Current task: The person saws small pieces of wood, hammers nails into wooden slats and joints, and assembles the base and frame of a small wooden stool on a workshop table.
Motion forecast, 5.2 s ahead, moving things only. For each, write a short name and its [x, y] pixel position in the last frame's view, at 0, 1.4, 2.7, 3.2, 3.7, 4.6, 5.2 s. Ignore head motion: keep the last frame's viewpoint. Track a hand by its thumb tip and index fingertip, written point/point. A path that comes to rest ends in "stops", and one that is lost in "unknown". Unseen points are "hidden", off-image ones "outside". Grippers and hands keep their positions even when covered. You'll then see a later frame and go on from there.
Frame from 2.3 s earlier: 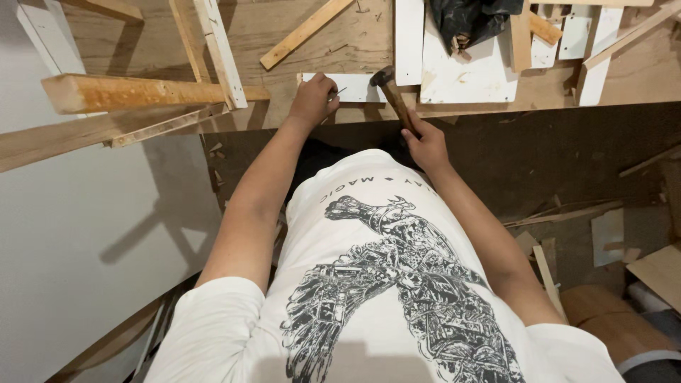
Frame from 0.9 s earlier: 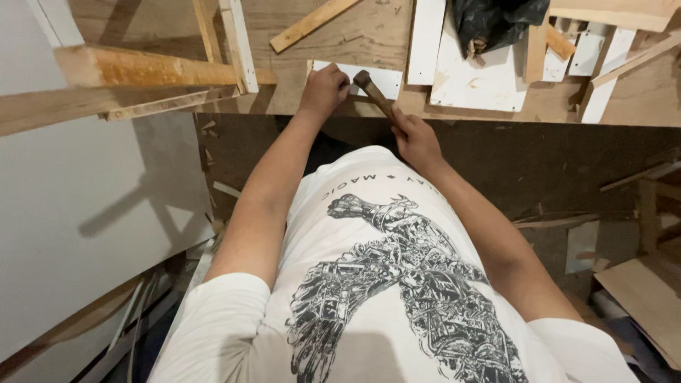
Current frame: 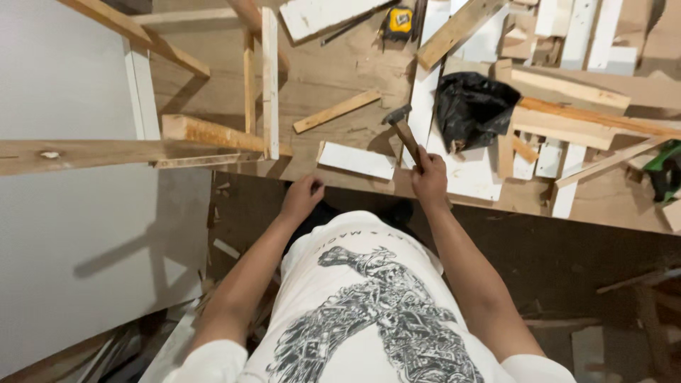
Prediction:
hammer with wooden handle: [408, 138] [379, 115] stops
wooden stool frame: [202, 112] [202, 112] [190, 90] [138, 69] [204, 91] [265, 118] [300, 111]
short thin wooden slat: [337, 111] [337, 111] [331, 120] [352, 102] [367, 94] [245, 113] [238, 121]
left hand: [322, 188]/[320, 184] [274, 204]/[286, 184] [245, 122]/[238, 118] [87, 73]/[64, 74] [139, 143]/[133, 135] [249, 200]/[243, 187] [225, 122]/[215, 111]
right hand: [416, 167]/[418, 146] [311, 198]/[310, 196] [343, 121]/[341, 119] [377, 108]/[375, 103] [376, 118]/[379, 116] [263, 127]/[269, 129] [259, 131]/[261, 133]

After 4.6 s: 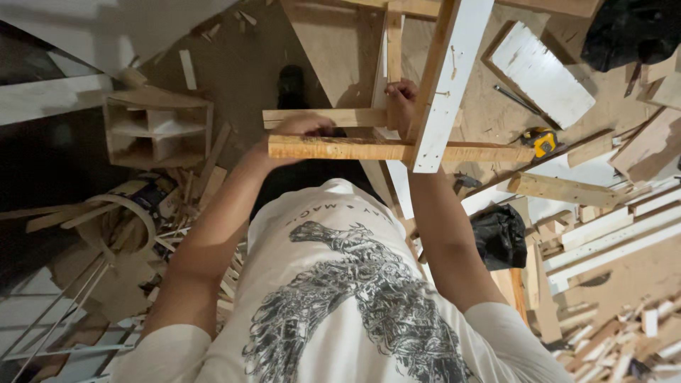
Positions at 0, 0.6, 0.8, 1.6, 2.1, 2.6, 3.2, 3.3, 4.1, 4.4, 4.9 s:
hammer with wooden handle: [464, 185] [464, 185] [464, 185] [464, 185] [464, 185] [464, 185] [468, 196] [464, 196] [466, 58] [454, 52] [461, 21]
wooden stool frame: [410, 96] [424, 112] [426, 115] [411, 142] [393, 100] [371, 65] [351, 78] [338, 82] [314, 116] [313, 118] [317, 112]
short thin wooden slat: [394, 59] [370, 37] [370, 45] [384, 67] [417, 43] [454, 65] [416, 64] [400, 65] [392, 76] [396, 72] [401, 63]
left hand: [328, 145]/[333, 127] [376, 46]/[378, 23] [387, 51]/[386, 35] [394, 59]/[387, 59] [392, 70]/[400, 64] [412, 78]/[411, 76] [380, 29]/[373, 24] [368, 27]/[365, 16] [355, 27]/[353, 16] [360, 30]/[359, 19] [370, 42]/[372, 31]
right hand: [390, 87]/[390, 91] [384, 86]/[382, 87] [384, 88]/[382, 88] [388, 91]/[389, 91] [401, 96]/[401, 93] [393, 95]/[390, 96] [443, 207]/[463, 205] [444, 208]/[463, 202] [444, 92]/[453, 65] [434, 78]/[440, 57] [432, 56]/[453, 23]

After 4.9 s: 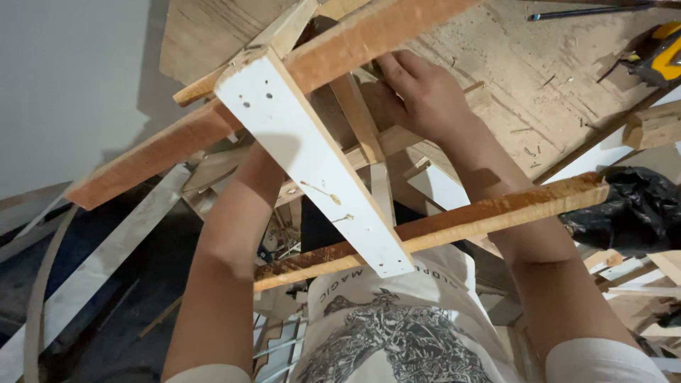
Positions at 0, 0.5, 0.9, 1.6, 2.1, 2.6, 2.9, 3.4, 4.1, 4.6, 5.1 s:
hammer with wooden handle: [372, 66] [367, 68] [370, 65] [372, 69] [375, 70] [381, 78] [378, 89] [373, 73] [373, 82] [364, 91] [370, 94]
wooden stool frame: [314, 165] [314, 152] [313, 152] [308, 153] [307, 151] [306, 159] [308, 166] [316, 159] [324, 155] [321, 160] [324, 155]
short thin wooden slat: [353, 106] [351, 104] [351, 105] [351, 106] [354, 105] [355, 110] [358, 120] [361, 114] [356, 100] [324, 48] [328, 39]
left hand: [326, 66]/[324, 47] [319, 66]/[317, 48] [318, 65]/[317, 46] [299, 64]/[296, 45] [289, 62]/[284, 42] [284, 60]/[278, 39] [286, 50]/[278, 27] [292, 33]/[282, 4] [305, 27]/outside [305, 40]/outside [314, 63]/outside
right hand: [380, 92]/[376, 49] [380, 93]/[372, 53] [387, 91]/[378, 51] [382, 86]/[352, 60] [378, 90]/[351, 63] [384, 87]/[349, 66] [383, 102]/[347, 76] [388, 100]/[350, 66] [380, 104]/[354, 67] [378, 115]/[349, 83] [386, 112]/[358, 74]

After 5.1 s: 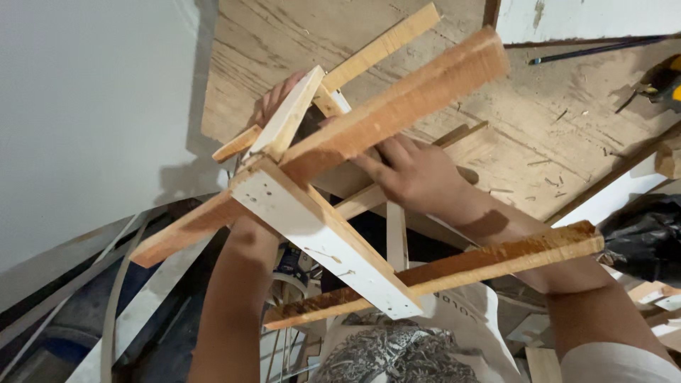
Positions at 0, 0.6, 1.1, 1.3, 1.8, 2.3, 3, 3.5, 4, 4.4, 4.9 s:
hammer with wooden handle: [370, 155] [377, 154] [471, 121] [476, 124] [476, 124] [476, 124] [476, 124] [473, 120] [393, 151] [374, 158] [372, 154]
short thin wooden slat: [332, 110] [330, 110] [360, 156] [360, 156] hidden hidden hidden [365, 160] [364, 165] [367, 177] [366, 173]
left hand: [322, 130]/[302, 80] [329, 114]/[304, 76] [311, 109]/[298, 78] [300, 106]/[292, 77] [308, 111]/[297, 79] [311, 114]/[297, 80] [316, 115]/[301, 81] [324, 122]/[300, 82] [313, 113]/[296, 85] [331, 146]/[300, 89] [313, 115]/[302, 90]
right hand: [385, 172]/[355, 146] [390, 171]/[363, 144] [441, 119]/[435, 99] [351, 124]/[346, 109] [312, 112]/[315, 101] [314, 116]/[312, 102] [311, 114]/[319, 104] [457, 132]/[462, 94] [414, 173]/[388, 149] [388, 176]/[356, 155] [389, 179]/[359, 145]

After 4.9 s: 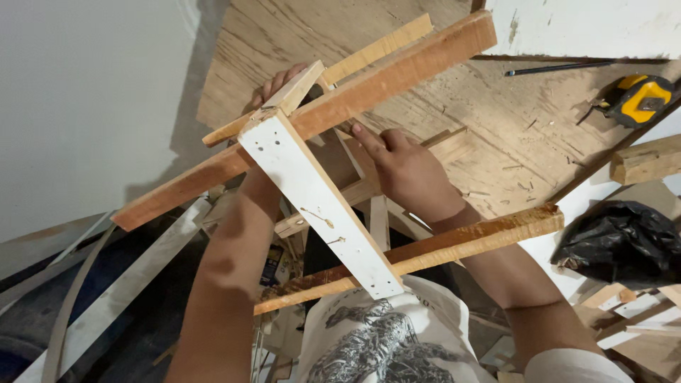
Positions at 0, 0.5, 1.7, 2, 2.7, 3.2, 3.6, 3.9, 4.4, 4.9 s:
hammer with wooden handle: [367, 136] [396, 129] [496, 109] [453, 123] [362, 136] [362, 141] [351, 131] [354, 131] [366, 128] [353, 134]
short thin wooden slat: [359, 160] [357, 147] [357, 157] [354, 152] [347, 147] [344, 139] [356, 161] [360, 165] [361, 159] [355, 159]
left hand: [313, 100]/[305, 75] [311, 94]/[304, 72] [309, 93]/[299, 72] [309, 94]/[299, 71] [312, 99]/[304, 69] [310, 100]/[305, 74] [322, 103]/[316, 76] stops
right hand: [381, 163]/[356, 124] [403, 156]/[395, 123] [497, 132]/[506, 114] [457, 143]/[463, 113] [356, 143]/[362, 112] [356, 149]/[363, 107] [372, 147]/[346, 124] [363, 148]/[338, 125] [379, 147]/[344, 115] [364, 160]/[345, 129]

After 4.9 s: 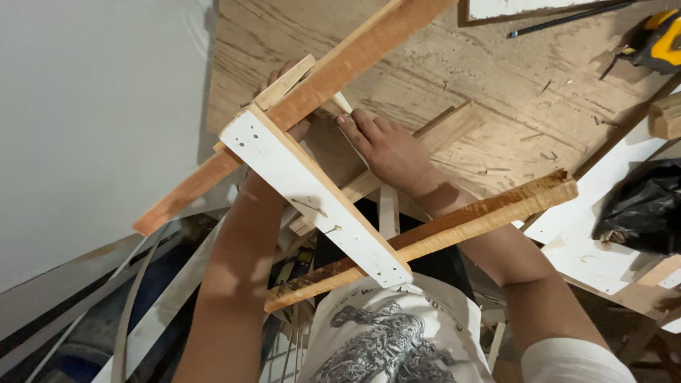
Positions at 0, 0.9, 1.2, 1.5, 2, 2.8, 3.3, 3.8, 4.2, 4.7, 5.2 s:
hammer with wooden handle: [351, 121] [355, 124] [354, 126] [353, 120] [356, 122] [409, 136] [381, 134] [414, 127] [372, 133] [352, 122] [350, 125]
left hand: [316, 97]/[306, 70] [313, 84]/[302, 67] [316, 85]/[302, 64] [321, 103]/[305, 74] [330, 105]/[309, 72] [335, 106]/[306, 70] [318, 90]/[299, 71] [311, 93]/[295, 64] stops
right hand: [366, 146]/[341, 117] [373, 146]/[345, 121] [373, 148]/[345, 122] [377, 145]/[346, 121] [376, 145]/[350, 120] [414, 161]/[401, 117] [385, 149]/[369, 114] [410, 145]/[416, 111] [385, 149]/[355, 130] [360, 137]/[332, 112] [358, 140]/[347, 101]

